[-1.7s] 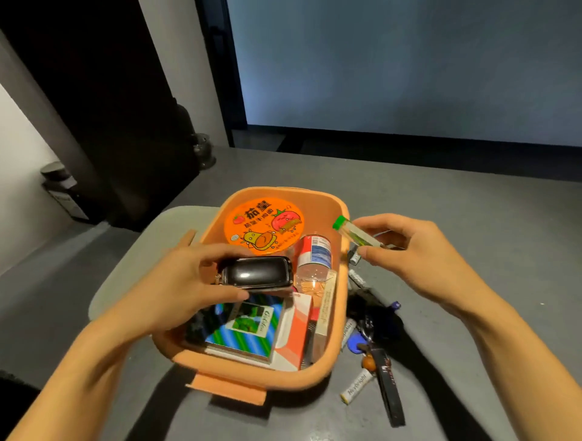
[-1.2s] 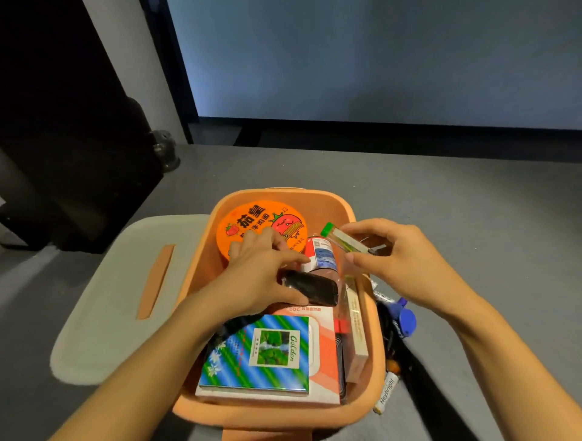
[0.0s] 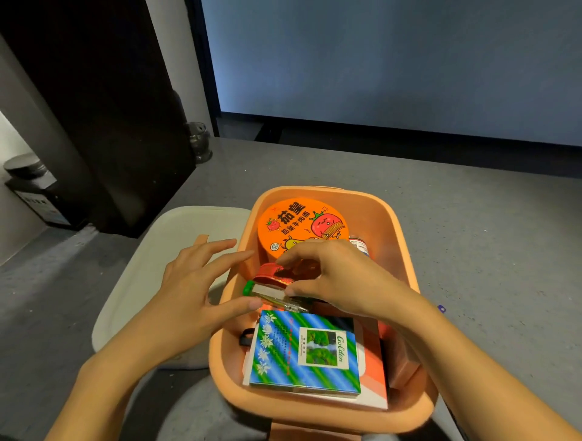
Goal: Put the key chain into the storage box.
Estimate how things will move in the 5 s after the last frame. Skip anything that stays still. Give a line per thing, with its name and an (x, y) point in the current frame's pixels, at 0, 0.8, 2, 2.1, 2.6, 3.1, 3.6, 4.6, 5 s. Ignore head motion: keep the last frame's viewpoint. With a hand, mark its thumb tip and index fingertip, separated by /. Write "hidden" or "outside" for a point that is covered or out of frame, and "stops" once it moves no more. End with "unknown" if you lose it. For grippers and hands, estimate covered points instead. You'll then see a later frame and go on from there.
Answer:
key chain with black strap and blue fobs: (434, 351) (434, 351) (449, 326) (457, 325) (453, 320) (508, 308) (479, 232) (362, 276) (367, 279)
small clear case with green ends: (275, 296) (256, 293) stops
black and clear pen: hidden (404, 252) (404, 252) (404, 252) (383, 255) (461, 237) (474, 218) (386, 280) hidden
left hand: (261, 305)/(256, 247) (545, 374)/(500, 292) (469, 363)/(448, 315) (477, 359)/(448, 307) (454, 338)/(459, 304) (510, 311)/(507, 271) (494, 216)/(490, 145) (375, 268)/(375, 212) (394, 289)/(393, 243)
right hand: (282, 289)/(272, 257) (485, 314)/(477, 289) (457, 313)/(455, 303) (444, 288)/(434, 273) (389, 242)/(374, 236) (459, 239)/(466, 233) (464, 217)/(465, 219) (396, 246)/(394, 236) (425, 263)/(426, 240)

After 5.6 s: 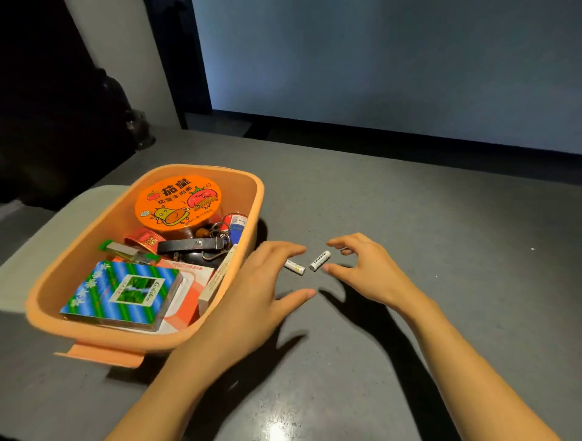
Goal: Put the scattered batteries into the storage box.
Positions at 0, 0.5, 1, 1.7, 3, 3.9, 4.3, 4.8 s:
white AA battery: (320, 260) (317, 259) (297, 275) (320, 275) (240, 225) (252, 217) (252, 217) hidden
white AA battery: (294, 266) (294, 266) (276, 277) (314, 275) (222, 222) (240, 223) (240, 223) hidden
white AA battery: hidden hidden hidden (275, 312) (181, 236) (236, 225) (236, 225) hidden
left hand: (315, 290)/(310, 247) (294, 313)/(283, 272) (274, 315)/(273, 275) (286, 326)/(283, 282) (185, 252)/(190, 210) (222, 231)/(232, 197) (235, 237)/(249, 205) (291, 319)/(290, 280)
right hand: (321, 265)/(323, 241) (308, 277)/(310, 244) (280, 291)/(276, 256) (310, 290)/(308, 258) (213, 237)/(224, 200) (238, 221)/(254, 188) (286, 246)/(295, 223) (293, 296)/(292, 273)

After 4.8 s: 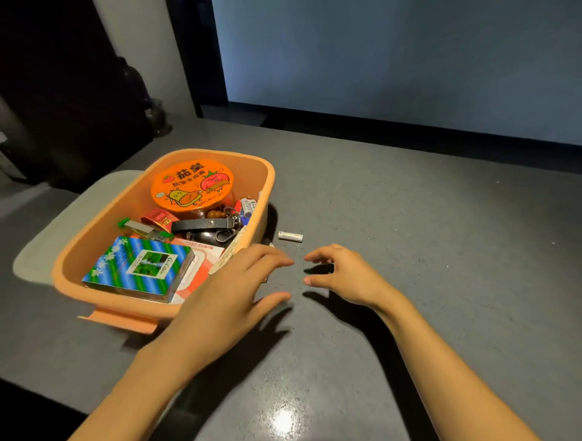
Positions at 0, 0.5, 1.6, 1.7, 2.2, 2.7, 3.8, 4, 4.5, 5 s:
white AA battery: (290, 236) (290, 236) (290, 236) (290, 236) (290, 236) (292, 235) (290, 262) (287, 265) (309, 218) (264, 181)
white AA battery: (278, 245) (278, 245) (278, 245) (278, 245) (278, 245) (278, 245) (282, 267) (279, 268) (301, 218) (252, 179)
white AA battery: (273, 318) (273, 318) (273, 318) (273, 318) (283, 318) (279, 317) (277, 315) (277, 315) (307, 276) (221, 221)
white AA battery: hidden hidden (270, 317) (274, 318) (282, 318) (279, 318) (278, 315) (278, 315) (299, 276) (193, 220)
left hand: (296, 295)/(297, 259) (260, 322)/(264, 289) (284, 342)/(261, 291) (289, 339)/(269, 289) (299, 337)/(286, 278) (299, 328)/(288, 288) (298, 327)/(287, 287) (298, 327)/(287, 288) (320, 298)/(318, 246) (212, 236)/(217, 190)
right hand: (300, 279)/(300, 257) (273, 280)/(271, 253) (277, 284)/(273, 253) (282, 289)/(277, 258) (290, 304)/(283, 280) (286, 257)/(287, 226) (289, 279)/(274, 240) (277, 285)/(265, 246) (294, 234)/(296, 200) (240, 198)/(250, 163)

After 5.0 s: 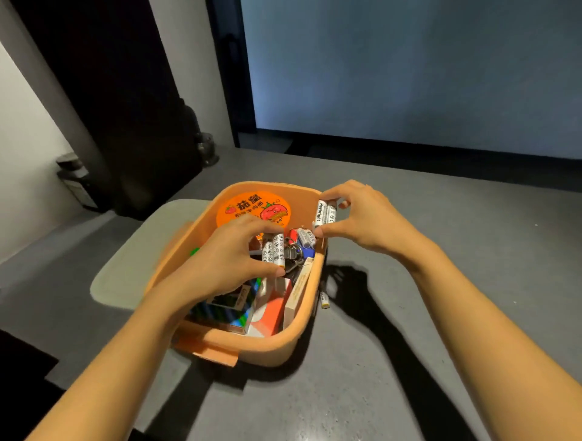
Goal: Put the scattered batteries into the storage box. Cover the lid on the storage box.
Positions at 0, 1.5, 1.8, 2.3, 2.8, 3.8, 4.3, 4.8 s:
orange storage box: (246, 273) (246, 273) (246, 273) (246, 273) (246, 273) (266, 271) (335, 265) (343, 269)
white AA battery: (325, 299) (325, 299) (324, 294) (348, 260) (290, 228) hidden hidden hidden
left hand: (286, 269)/(289, 224) (334, 288)/(318, 256) (321, 283)/(304, 254) (318, 292)/(307, 260) (204, 250)/(205, 226) (186, 231)/(195, 210) (286, 221)/(287, 195) (293, 242)/(277, 206)
right hand: (310, 231)/(315, 197) (328, 316)/(334, 275) (301, 317)/(315, 281) (332, 269)/(343, 256) (278, 232)/(286, 208) (183, 289)/(186, 219) (339, 323)/(399, 237) (399, 328)/(450, 246)

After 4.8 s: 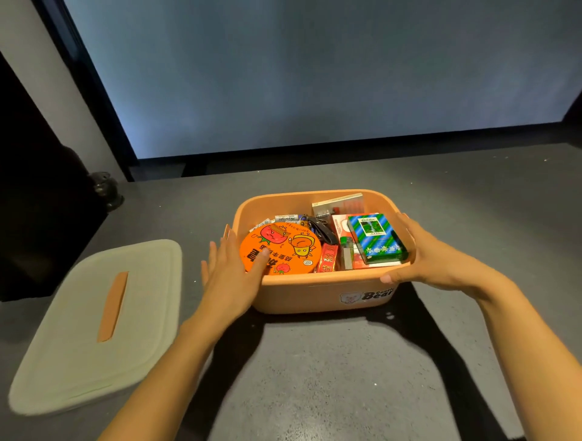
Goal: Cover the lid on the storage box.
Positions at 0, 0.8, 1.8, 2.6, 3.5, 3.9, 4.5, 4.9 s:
cream lid with orange handle: (105, 318) (107, 314) (213, 204) (318, 222) (324, 235) stops
left hand: (265, 247)/(233, 221) (102, 316)/(59, 305) (182, 185)/(164, 186) (314, 244)/(291, 213) (261, 214)/(245, 192) (246, 227)/(211, 204) (265, 226)/(228, 196) (277, 222)/(236, 203)
right hand: (375, 281)/(382, 209) (135, 307)/(162, 271) (250, 176)/(277, 155) (354, 216)/(378, 194) (366, 219)/(400, 196) (368, 216)/(397, 223) (367, 215)/(401, 214) (363, 214)/(392, 195)

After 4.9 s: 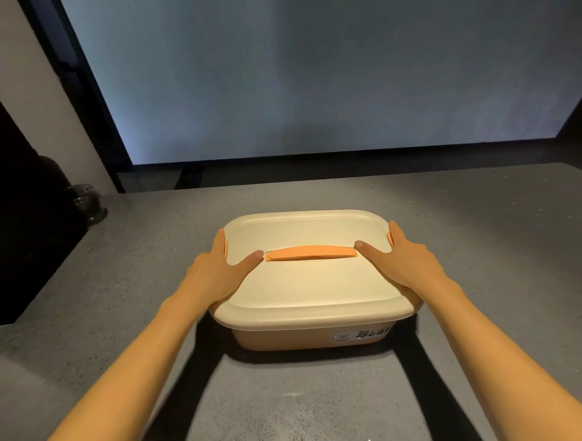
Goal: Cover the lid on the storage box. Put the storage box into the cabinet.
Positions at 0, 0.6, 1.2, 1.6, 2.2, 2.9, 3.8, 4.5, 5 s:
orange storage box: (314, 306) (293, 301) (348, 393) hidden hidden hidden hidden hidden hidden
cream lid with orange handle: (313, 266) (297, 263) (256, 293) hidden hidden hidden hidden hidden hidden
left hand: (263, 251)/(221, 225) (246, 255)/(210, 228) (184, 325)/(79, 300) unknown
right hand: (358, 241)/(390, 219) (341, 240)/(370, 215) (305, 241)/(312, 194) unknown

